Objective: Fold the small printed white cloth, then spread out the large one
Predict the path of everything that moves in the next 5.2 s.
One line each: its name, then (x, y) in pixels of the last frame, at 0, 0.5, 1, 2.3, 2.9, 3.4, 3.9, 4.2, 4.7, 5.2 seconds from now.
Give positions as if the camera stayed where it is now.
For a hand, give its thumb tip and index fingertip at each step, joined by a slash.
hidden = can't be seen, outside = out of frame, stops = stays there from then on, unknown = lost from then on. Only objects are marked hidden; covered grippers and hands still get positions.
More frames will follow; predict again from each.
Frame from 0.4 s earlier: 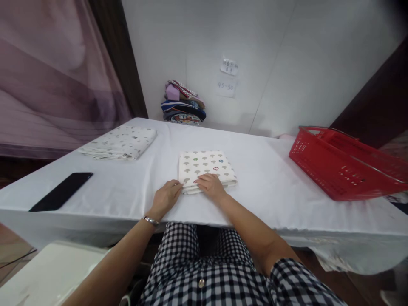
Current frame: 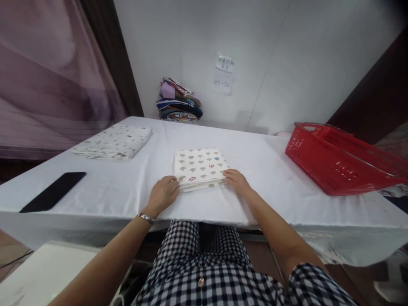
small folded white cloth with mushroom print: (200, 167) (201, 165) (202, 165) (202, 166) (203, 168) (212, 173) (212, 172) (210, 172) (215, 173) (216, 172)
left hand: (178, 186)/(180, 184) (200, 181)/(201, 178) (196, 179)/(200, 178) (188, 185)/(193, 178) (185, 181)/(185, 174) (183, 185)/(184, 178) (176, 171)/(178, 168) (173, 171)/(177, 168) (191, 181)/(189, 180) (211, 182)/(210, 173)
right hand: (225, 178)/(221, 175) (222, 177)/(218, 175) (223, 174)/(219, 175) (229, 176)/(226, 172) (226, 171)/(226, 165) (205, 183)/(202, 177) (205, 201)/(197, 190) (206, 201)/(197, 191) (235, 196)/(223, 191) (220, 182)/(219, 174)

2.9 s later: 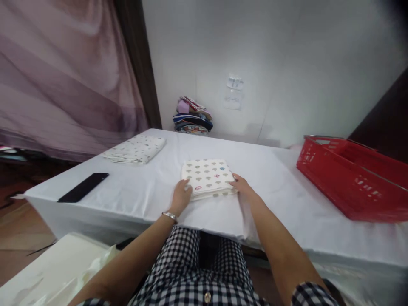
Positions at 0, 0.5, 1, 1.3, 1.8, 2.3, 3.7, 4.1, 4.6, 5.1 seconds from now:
small folded white cloth with mushroom print: (208, 177) (215, 182) (217, 181) (214, 181) (219, 182) (220, 181) (215, 179) (216, 184) (211, 169) (208, 165)
left hand: (190, 188)/(191, 181) (187, 191)/(189, 184) (183, 177)/(185, 176) (181, 178)/(185, 175) (195, 188)/(194, 187) (214, 191)/(214, 182) (203, 169)/(201, 166) (203, 171)/(200, 168) (199, 150)/(201, 144) (211, 182)/(215, 173)
right hand: (231, 181)/(231, 175) (208, 191)/(206, 185) (207, 209)/(200, 197) (208, 209)/(200, 199) (237, 207)/(225, 201) (223, 192)/(223, 183) (232, 189)/(235, 180) (230, 168)/(232, 163) (227, 171)/(229, 173) unknown

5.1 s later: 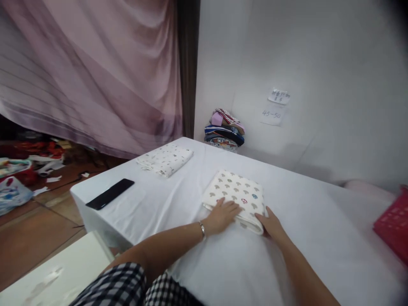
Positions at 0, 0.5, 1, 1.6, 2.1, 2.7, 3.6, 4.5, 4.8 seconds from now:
small folded white cloth with mushroom print: (235, 197) (235, 199) (233, 203) (236, 206) (237, 206) (237, 209) (239, 209) (245, 222) (242, 221)
left hand: (235, 223)/(242, 211) (212, 215)/(211, 205) (253, 243)/(252, 235) (204, 209)/(205, 201) (208, 203)/(206, 202) (218, 193)/(213, 193) (222, 185)/(218, 185) (226, 190)/(221, 191) (221, 189)/(219, 191)

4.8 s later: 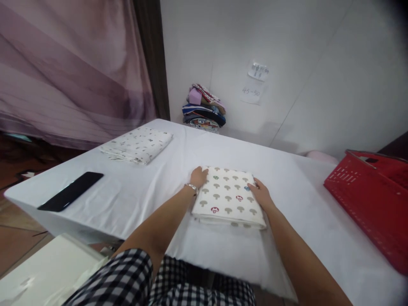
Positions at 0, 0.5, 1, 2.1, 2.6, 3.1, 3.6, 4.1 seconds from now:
right hand: (249, 184)/(253, 179) (229, 202)/(229, 193) (200, 223)/(201, 202) (220, 186)/(219, 177) (198, 174)/(202, 167) (182, 192)/(184, 185) (207, 203)/(208, 193) (202, 221)/(200, 205)

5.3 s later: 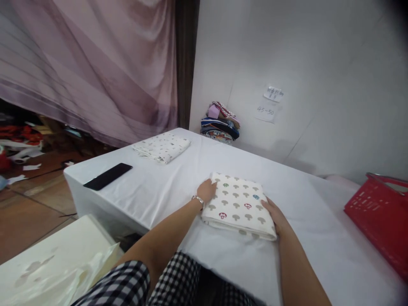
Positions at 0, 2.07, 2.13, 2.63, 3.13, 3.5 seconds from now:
left hand: (215, 183)/(213, 186) (220, 199)/(213, 206) (220, 202)/(212, 208) (218, 205)/(210, 212) (217, 204)/(212, 207) (219, 199)/(211, 202)

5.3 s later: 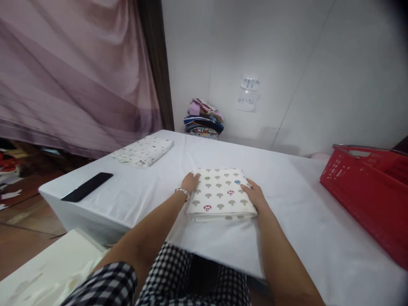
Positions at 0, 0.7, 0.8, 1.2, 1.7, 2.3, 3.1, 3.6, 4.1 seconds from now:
left hand: (199, 175)/(196, 178) (196, 175)/(195, 179) (195, 176)/(194, 178) (197, 179)/(191, 172) (199, 181)/(194, 170) (194, 180)/(197, 173) (207, 180)/(207, 173) stops
right hand: (241, 186)/(244, 180) (233, 185)/(234, 178) (227, 182)/(229, 174) (192, 173)/(198, 172) (183, 184)/(185, 175) (218, 181)/(224, 174) (242, 170)/(238, 168) (242, 172)/(237, 171) (239, 171)/(234, 169)

